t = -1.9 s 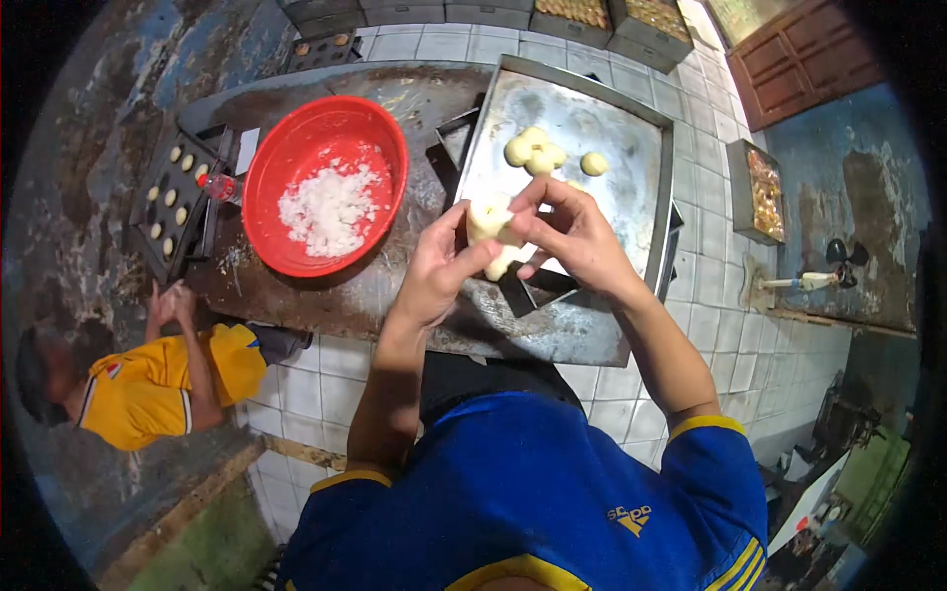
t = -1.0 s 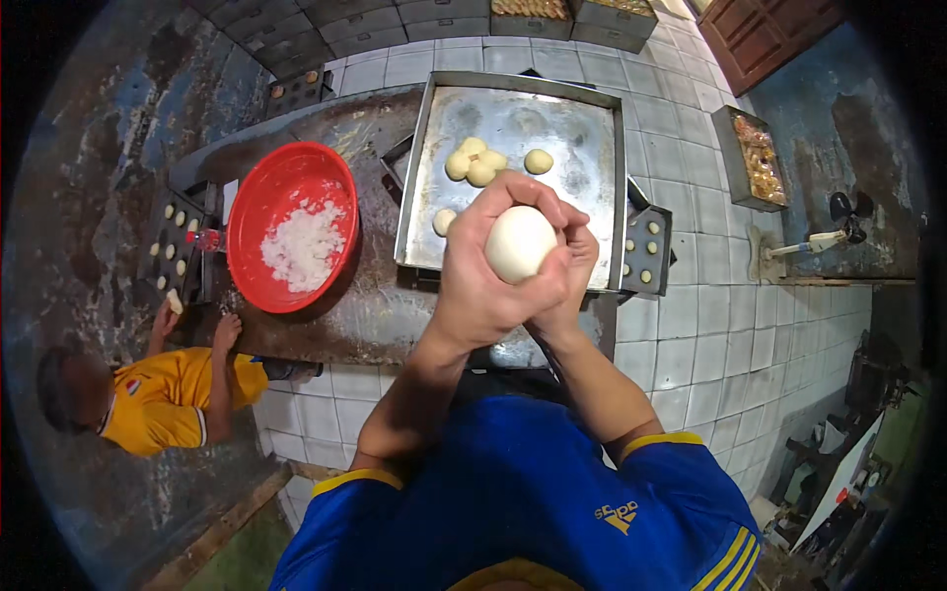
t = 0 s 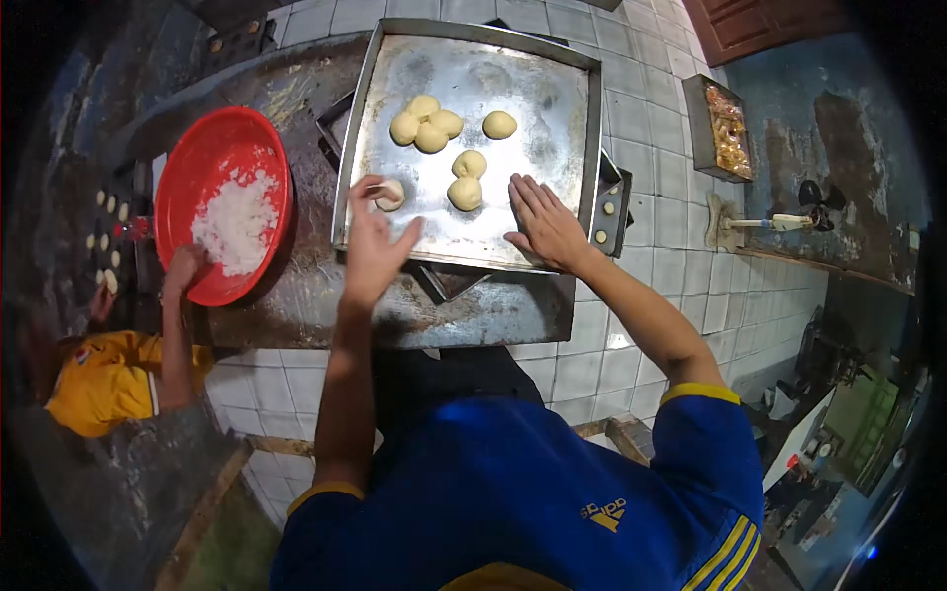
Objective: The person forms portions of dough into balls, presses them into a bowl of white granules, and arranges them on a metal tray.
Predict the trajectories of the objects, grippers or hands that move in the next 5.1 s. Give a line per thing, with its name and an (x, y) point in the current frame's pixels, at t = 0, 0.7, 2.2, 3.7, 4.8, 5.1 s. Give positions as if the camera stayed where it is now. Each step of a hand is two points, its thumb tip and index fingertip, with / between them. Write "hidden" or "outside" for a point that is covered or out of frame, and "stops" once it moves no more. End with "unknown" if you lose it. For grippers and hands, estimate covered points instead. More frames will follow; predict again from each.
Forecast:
pale dough ball: (499, 126) (495, 123) (174, 313) (316, 273) (477, 327) (487, 222)
left hand: (418, 222)/(379, 179) (341, 248)/(318, 229) (194, 310)/(185, 298) (322, 262)/(338, 229) (553, 323)/(503, 222) (521, 220)/(488, 157)
right hand: (510, 236)/(517, 185) (509, 120)/(509, 116) (276, 173)/(265, 161) (334, 328)/(297, 216) (500, 329)/(485, 256) (546, 267)/(545, 241)

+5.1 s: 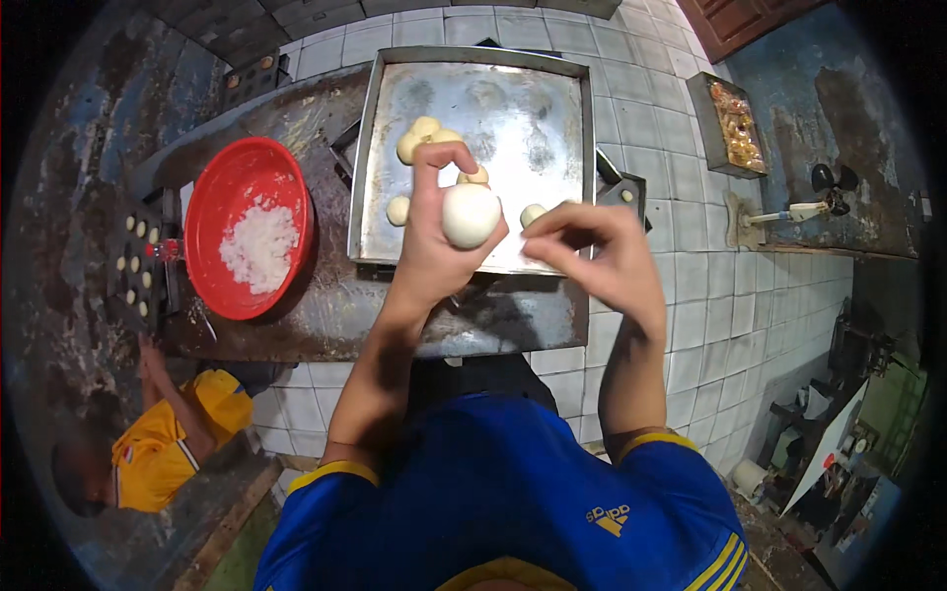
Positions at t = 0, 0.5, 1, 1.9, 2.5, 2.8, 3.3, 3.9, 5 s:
pale dough ball: (469, 216) (553, 153) (549, 156) (543, 160) stops
pale dough ball: hidden hidden (472, 202) (385, 219) (228, 296) (235, 312) (211, 322) (227, 293) (378, 287)
left hand: (506, 216)/(467, 160) (539, 189)/(519, 121) (464, 231)/(461, 209) (361, 195)/(389, 212) (238, 280)/(238, 258) (245, 317)/(229, 298) (221, 318)/(213, 309) (245, 295)/(235, 278) (350, 283)/(372, 255)
right hand: (532, 256)/(530, 233) (555, 160)/(557, 142) (525, 163)/(533, 133) (382, 232)/(389, 216) (198, 285)/(209, 284) (299, 246)/(295, 221) (313, 253)/(319, 239) (230, 306)/(212, 298) (365, 318)/(349, 274)

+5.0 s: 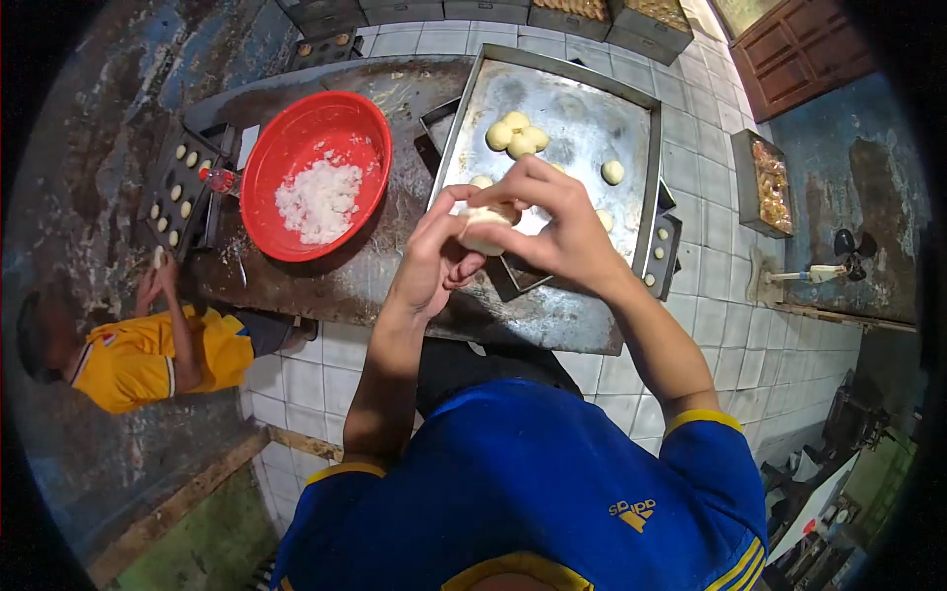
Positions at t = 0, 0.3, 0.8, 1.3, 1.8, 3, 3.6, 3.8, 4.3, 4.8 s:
pale dough ball: (485, 229) (476, 217) (496, 272) (526, 234) hidden (540, 211) stops
pale dough ball: (550, 177) (550, 177) (550, 177) (550, 177) (550, 177) (391, 196) (313, 265) (298, 271) (259, 275) (295, 214)
left hand: (467, 214)/(486, 199) (500, 192)/(481, 174) (590, 270)/(539, 175) (552, 238)/(527, 191) (473, 234)/(432, 187) (334, 170)/(377, 186) (314, 263)/(305, 245) (293, 269)/(284, 253) (265, 272)/(254, 264) (301, 217)/(294, 203)
right hand: (482, 245)/(476, 202) (500, 239)/(490, 203) (547, 275)/(513, 234) (544, 251)/(541, 202) (532, 235)/(525, 196) (356, 203)/(367, 188) (269, 234)/(285, 234) (332, 189)/(341, 171) (366, 185)/(368, 179) (298, 222)/(270, 213)

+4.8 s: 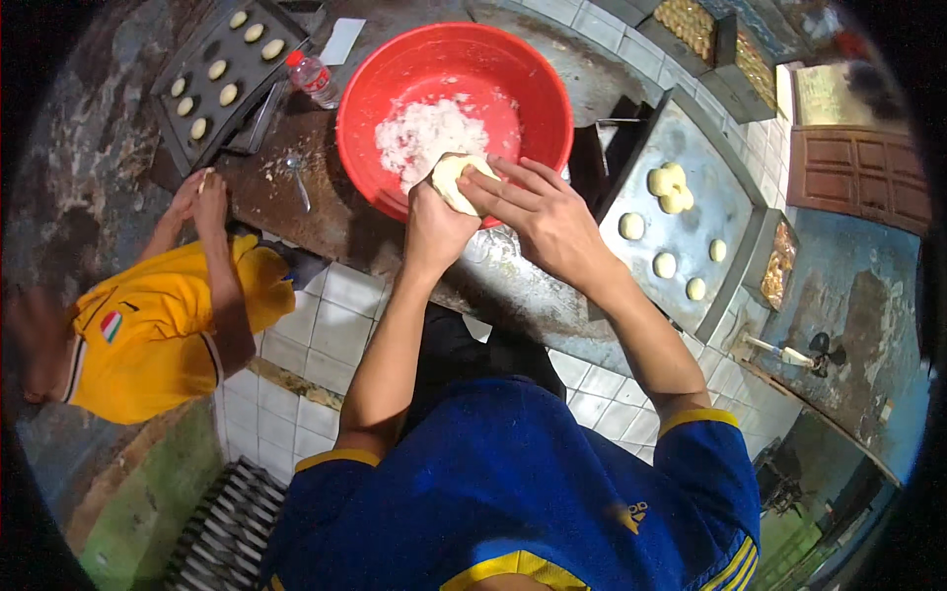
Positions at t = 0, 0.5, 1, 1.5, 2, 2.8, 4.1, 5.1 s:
pale dough ball: (465, 182) (641, 268) (722, 337) (758, 320) (780, 391) (726, 234) hidden (695, 219)
pale dough ball: (684, 198) (684, 198) (684, 198) (684, 198) (684, 198) hidden (728, 243) (540, 232)
left hand: (490, 199)/(480, 173) (648, 310)/(654, 265) (717, 316)/(723, 304) (782, 331)/(786, 302) (810, 406)/(823, 367) (718, 247)/(729, 205) (682, 207)/(678, 206) (546, 221)/(535, 191)
right hand: (510, 218)/(474, 188) (648, 296)/(653, 256) (707, 357)/(748, 305) (754, 340)/(753, 304) (771, 376)/(782, 338) (726, 246)/(729, 229) (738, 253)/(725, 239) (551, 182)/(539, 188)

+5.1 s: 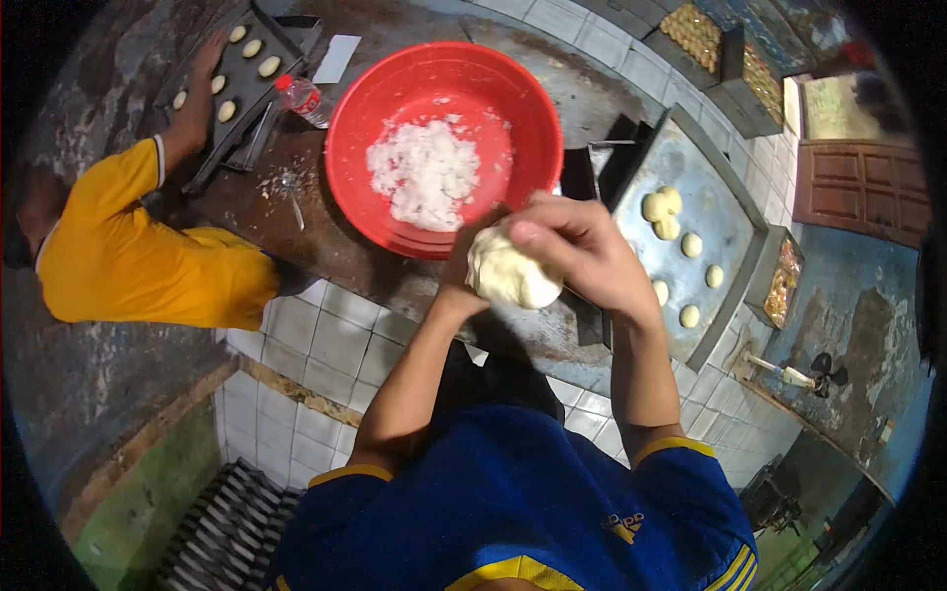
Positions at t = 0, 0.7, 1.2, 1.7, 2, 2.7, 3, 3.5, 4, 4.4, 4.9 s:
pale dough ball: (513, 267) (344, 247) (368, 215) (456, 196) (504, 223) (549, 230) (562, 253) (662, 286) (732, 387) (746, 281) (739, 254)
left hand: (524, 253)/(513, 223) (374, 242)/(365, 232) (400, 223)/(384, 207) (475, 221)/(471, 186) (512, 277)/(524, 221) (539, 230)/(562, 221) (577, 244)/(588, 226) (724, 342)/(739, 305) (779, 415)/(804, 377) (757, 300)/(769, 266) (699, 210)/(701, 171)
right hand: (517, 223)/(508, 226) (460, 126)/(448, 119) (465, 157)/(450, 148) (486, 254)/(466, 175) (518, 249)/(526, 205) (571, 253)/(573, 216) (563, 303)/(612, 216) (664, 320)/(675, 277) (766, 386)/(760, 361) (765, 303)/(776, 279) (710, 227)/(728, 211)

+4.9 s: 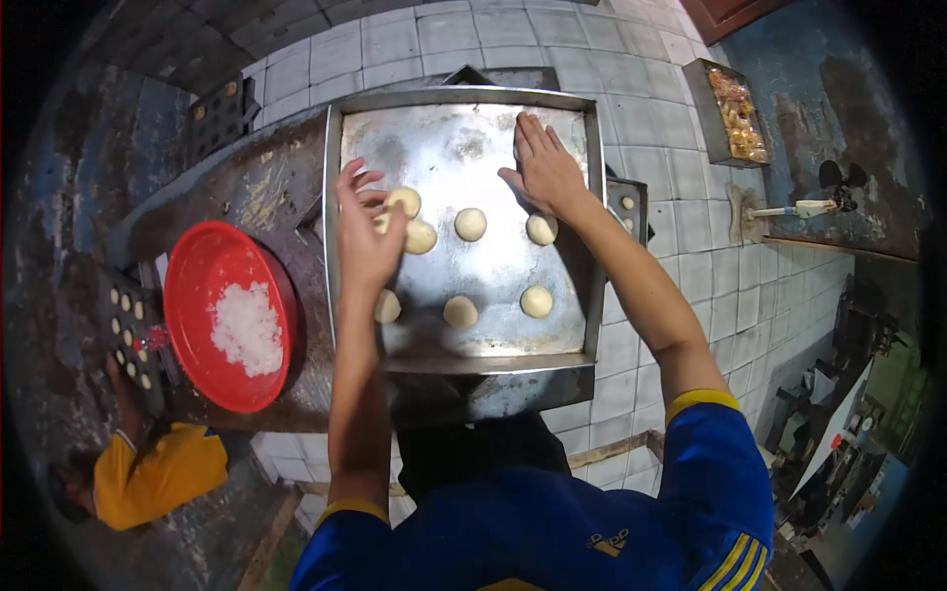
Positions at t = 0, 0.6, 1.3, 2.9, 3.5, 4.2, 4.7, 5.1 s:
pale dough ball: (531, 187) (532, 146) stops
pale dough ball: (419, 236) (419, 224) (269, 359) (222, 419) (210, 436) (205, 467) (187, 442) (188, 437)
left hand: (403, 205)/(368, 162) (392, 259)/(390, 214) (235, 343)/(266, 343) (231, 419)/(225, 412) (231, 435)/(218, 401) (196, 446)/(204, 440) (186, 451)/(188, 432) (173, 438)/(183, 422)
right hand: (507, 167)/(520, 126) (427, 237)/(425, 229) (259, 375)/(263, 356) (227, 369)/(224, 365) (223, 469)/(169, 435) (204, 483)/(157, 453) (184, 473)/(162, 439) (185, 451)/(176, 423)

